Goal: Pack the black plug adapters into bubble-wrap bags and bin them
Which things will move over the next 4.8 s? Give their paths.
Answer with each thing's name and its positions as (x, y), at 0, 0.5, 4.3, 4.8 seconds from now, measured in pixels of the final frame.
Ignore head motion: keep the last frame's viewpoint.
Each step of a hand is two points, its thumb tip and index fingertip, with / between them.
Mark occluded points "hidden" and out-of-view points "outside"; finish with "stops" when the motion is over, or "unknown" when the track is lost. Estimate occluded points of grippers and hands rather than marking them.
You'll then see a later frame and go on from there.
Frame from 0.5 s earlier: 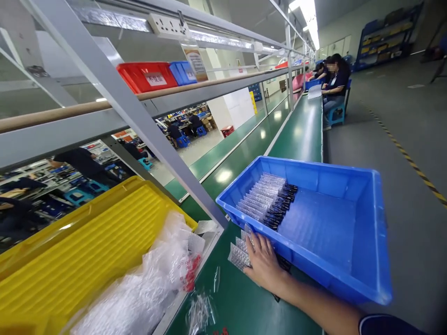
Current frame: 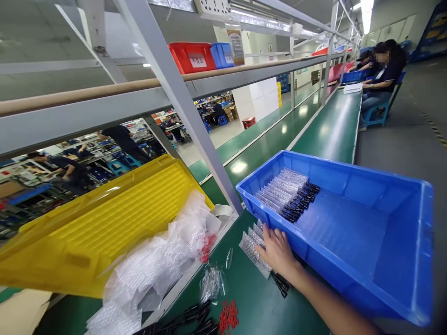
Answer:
bunch of bubble-wrapped adapters: (266, 242) (269, 254) hidden hidden
bunch of bubble-wrapped adapters: (258, 258) (258, 268) hidden hidden

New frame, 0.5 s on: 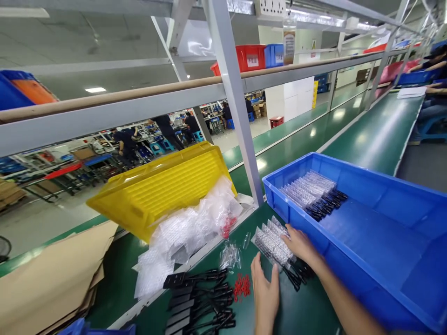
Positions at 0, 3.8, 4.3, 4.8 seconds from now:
bunch of bubble-wrapped adapters: (285, 244) hidden hidden (293, 235)
bunch of bubble-wrapped adapters: (274, 253) hidden hidden (284, 231)

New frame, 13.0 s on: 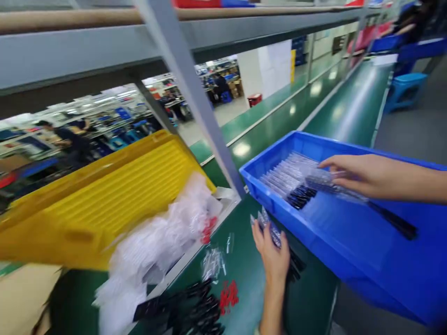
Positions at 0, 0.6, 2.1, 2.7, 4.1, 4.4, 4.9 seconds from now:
bunch of bubble-wrapped adapters: (349, 194) (327, 207) (289, 215) (287, 216) (280, 210) (279, 211) (278, 204)
left hand: (281, 234)/(273, 222) (273, 191)/(293, 171) (271, 197)/(299, 183) (269, 195)/(299, 184) (269, 185)/(290, 179) (263, 190)/(287, 175) (275, 170)/(282, 162)
right hand: (337, 176)/(322, 171) (331, 204)/(328, 207) (286, 206)/(277, 206) (280, 205)/(272, 206) (269, 197)/(267, 201) (275, 203)/(272, 205) (287, 204)/(279, 199)

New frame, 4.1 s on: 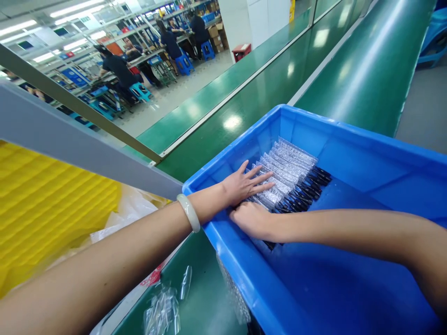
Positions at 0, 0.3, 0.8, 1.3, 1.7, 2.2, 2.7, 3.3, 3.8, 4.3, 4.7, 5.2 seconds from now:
left hand: (241, 196)/(273, 185) (233, 204)/(269, 179) (249, 177)/(260, 161) (250, 172)/(259, 167) (250, 172)/(259, 166) (251, 172)/(259, 167) (251, 170)/(260, 166) (252, 170)/(260, 167) (250, 171)/(261, 169) stops
right hand: (240, 218)/(238, 220) (247, 230)/(243, 229) (263, 235)/(252, 226) (263, 226)/(254, 219) (258, 214)/(252, 206) (261, 198)/(253, 185) (262, 188)/(256, 176) (267, 174)/(262, 166) (283, 149)/(282, 144) (287, 151)/(283, 148) (288, 151)/(287, 153) (276, 161)/(273, 159)

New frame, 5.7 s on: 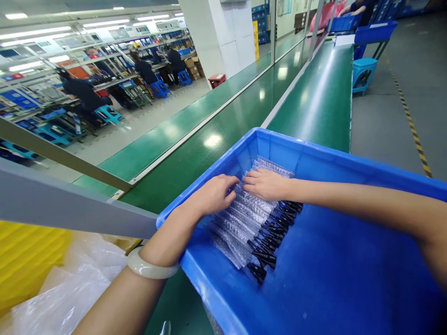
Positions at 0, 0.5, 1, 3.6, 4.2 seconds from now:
bunch of bubble-wrapped adapters: hidden (218, 330) (218, 330) hidden outside
right hand: (248, 191)/(247, 189) (249, 199)/(242, 199) (242, 219)/(228, 218) unknown

